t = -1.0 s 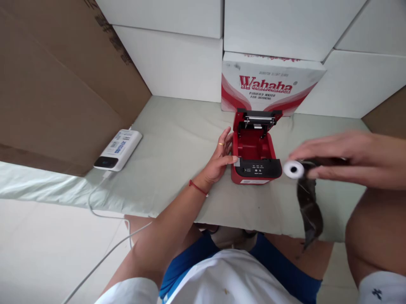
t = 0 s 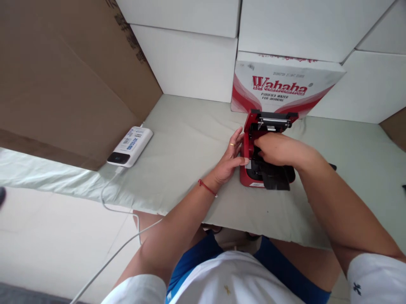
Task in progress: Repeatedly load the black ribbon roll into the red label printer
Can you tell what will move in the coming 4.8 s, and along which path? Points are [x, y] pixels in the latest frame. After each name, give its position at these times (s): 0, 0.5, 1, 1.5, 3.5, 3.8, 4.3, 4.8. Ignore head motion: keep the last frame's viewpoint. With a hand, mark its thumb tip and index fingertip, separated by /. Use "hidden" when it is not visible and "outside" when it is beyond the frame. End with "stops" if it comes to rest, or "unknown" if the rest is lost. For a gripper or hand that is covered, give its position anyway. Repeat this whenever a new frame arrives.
black ribbon roll: [261, 155] [260, 156] hidden hidden [299, 165] [297, 169] stops
black ribbon roll: [332, 167] [332, 167] [332, 167] [332, 167] [332, 167] [332, 167] [326, 166] [348, 189]
left hand: [248, 162]/[242, 127] [248, 162]/[240, 126] [245, 161]/[257, 150] [244, 156]/[255, 158] [235, 144]/[222, 125] [214, 136]/[227, 149] [226, 143]/[218, 155] [228, 144]/[218, 155]
right hand: [258, 154]/[258, 158] [286, 111]/[280, 102] [290, 161]/[273, 154] [293, 164]/[273, 160] [325, 188]/[313, 180] [340, 190]/[332, 180] [319, 168]/[324, 165] [341, 185]/[329, 179]

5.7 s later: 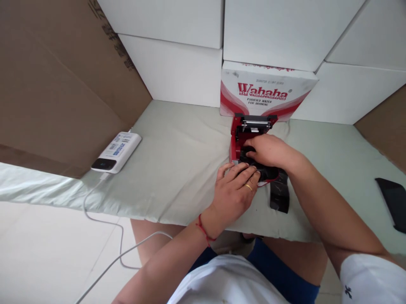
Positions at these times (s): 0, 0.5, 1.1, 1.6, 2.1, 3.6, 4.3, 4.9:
black ribbon roll: [280, 179] [280, 179] [280, 179] [280, 179] [280, 179] [280, 179] [285, 165] [259, 151]
black ribbon roll: [250, 154] [251, 153] hidden hidden hidden [307, 167] [309, 175] [309, 175]
left hand: [256, 182]/[266, 175] [258, 184]/[267, 180] [254, 179]/[263, 167] [233, 161]/[241, 154] [233, 156]/[223, 126] [226, 165]/[225, 166] stops
right hand: [249, 153]/[245, 152] [262, 128]/[253, 122] [269, 158]/[267, 167] [273, 162]/[258, 166] [280, 164]/[266, 146] [362, 133]/[364, 123] [285, 164]/[280, 159] [261, 153]/[251, 151]

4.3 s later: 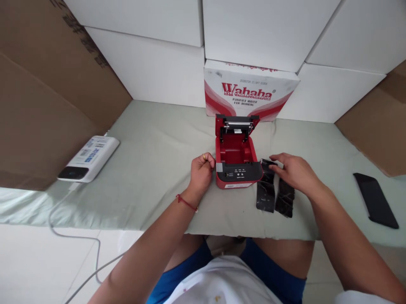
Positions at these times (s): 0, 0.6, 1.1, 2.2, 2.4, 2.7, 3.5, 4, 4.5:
black ribbon roll: [269, 166] [241, 154] [235, 157] hidden hidden hidden [235, 156] hidden hidden
left hand: [212, 167]/[212, 167] [212, 168]/[213, 168] [213, 165]/[214, 167] [208, 161]/[227, 158] [210, 163]/[226, 161] [218, 166]/[210, 141] [218, 163]/[211, 136] [206, 163]/[204, 163] [208, 168]/[210, 169]
right hand: [271, 164]/[267, 159] [245, 155]/[235, 153] [234, 155]/[234, 156] [260, 165]/[245, 160] [261, 166]/[245, 162] [250, 181]/[251, 154] [248, 172]/[239, 168] unknown

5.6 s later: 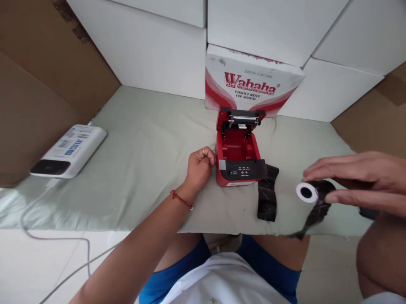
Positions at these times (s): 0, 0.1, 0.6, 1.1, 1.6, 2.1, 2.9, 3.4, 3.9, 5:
black ribbon roll: [270, 174] [270, 174] [270, 174] [270, 174] [270, 174] [270, 174] [270, 174] [270, 174] [270, 174] [294, 192]
black ribbon roll: [315, 192] [280, 170] [239, 152] [236, 154] [235, 157] hidden hidden [237, 149] [300, 168] [297, 173]
left hand: [210, 163]/[212, 165] [210, 163]/[212, 165] [208, 159]/[211, 161] [239, 184]/[247, 178] [236, 185]/[247, 180] [216, 163]/[223, 140] [225, 164]/[210, 127] [208, 150]/[206, 134] [201, 156]/[203, 158] [205, 163]/[208, 163]
right hand: [315, 191]/[294, 185] [287, 174]/[270, 170] [239, 152]/[236, 151] [240, 146]/[233, 151] [262, 123]/[249, 121] [268, 158]/[251, 156] [257, 166]/[246, 165] [258, 138]/[250, 136] [339, 152]/[332, 144] [268, 181]/[266, 168]

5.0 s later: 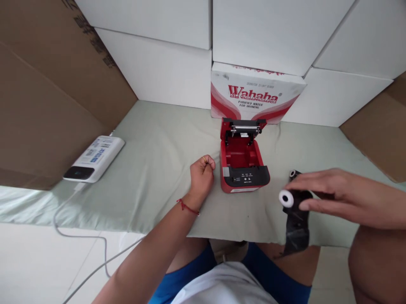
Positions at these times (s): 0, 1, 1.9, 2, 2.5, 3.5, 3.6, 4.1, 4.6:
black ribbon roll: [295, 199] [234, 162] hidden hidden hidden hidden [283, 160] [251, 211] [251, 211]
left hand: [210, 170]/[212, 170] [242, 196]/[254, 190] [217, 166]/[225, 152] [220, 166]/[223, 151] [228, 175]/[219, 135] [204, 166]/[204, 165] [205, 166]/[206, 166] [206, 166]/[209, 165] [208, 165]/[211, 165]
right hand: [271, 188]/[269, 175] [242, 155]/[240, 160] [259, 170]/[248, 166] [260, 172]/[250, 165] [252, 181]/[255, 157] unknown

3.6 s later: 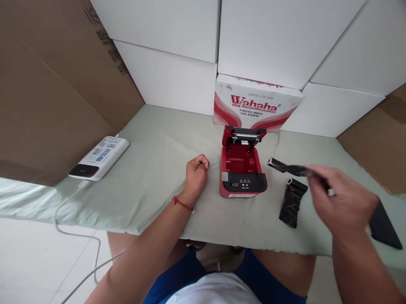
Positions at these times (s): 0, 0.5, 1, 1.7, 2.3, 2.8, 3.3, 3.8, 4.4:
black ribbon roll: [278, 165] [246, 212] stops
black ribbon roll: [298, 186] [298, 186] [295, 179] [240, 159] [236, 169] hidden hidden hidden [243, 183]
left hand: [205, 170]/[206, 169] [207, 170]/[209, 168] [209, 168]/[211, 168] [209, 171]/[216, 166] [246, 200]/[252, 197] [244, 207]/[253, 203] [223, 174]/[229, 155] [230, 174]/[221, 142] [230, 178]/[221, 139]
right hand: [306, 175]/[298, 166] [301, 183]/[298, 180] [291, 179]/[291, 175] [242, 161]/[240, 161] [258, 124]/[254, 118] [256, 176]/[245, 167] [259, 178]/[244, 168] [252, 207]/[247, 172] [251, 196]/[240, 188]

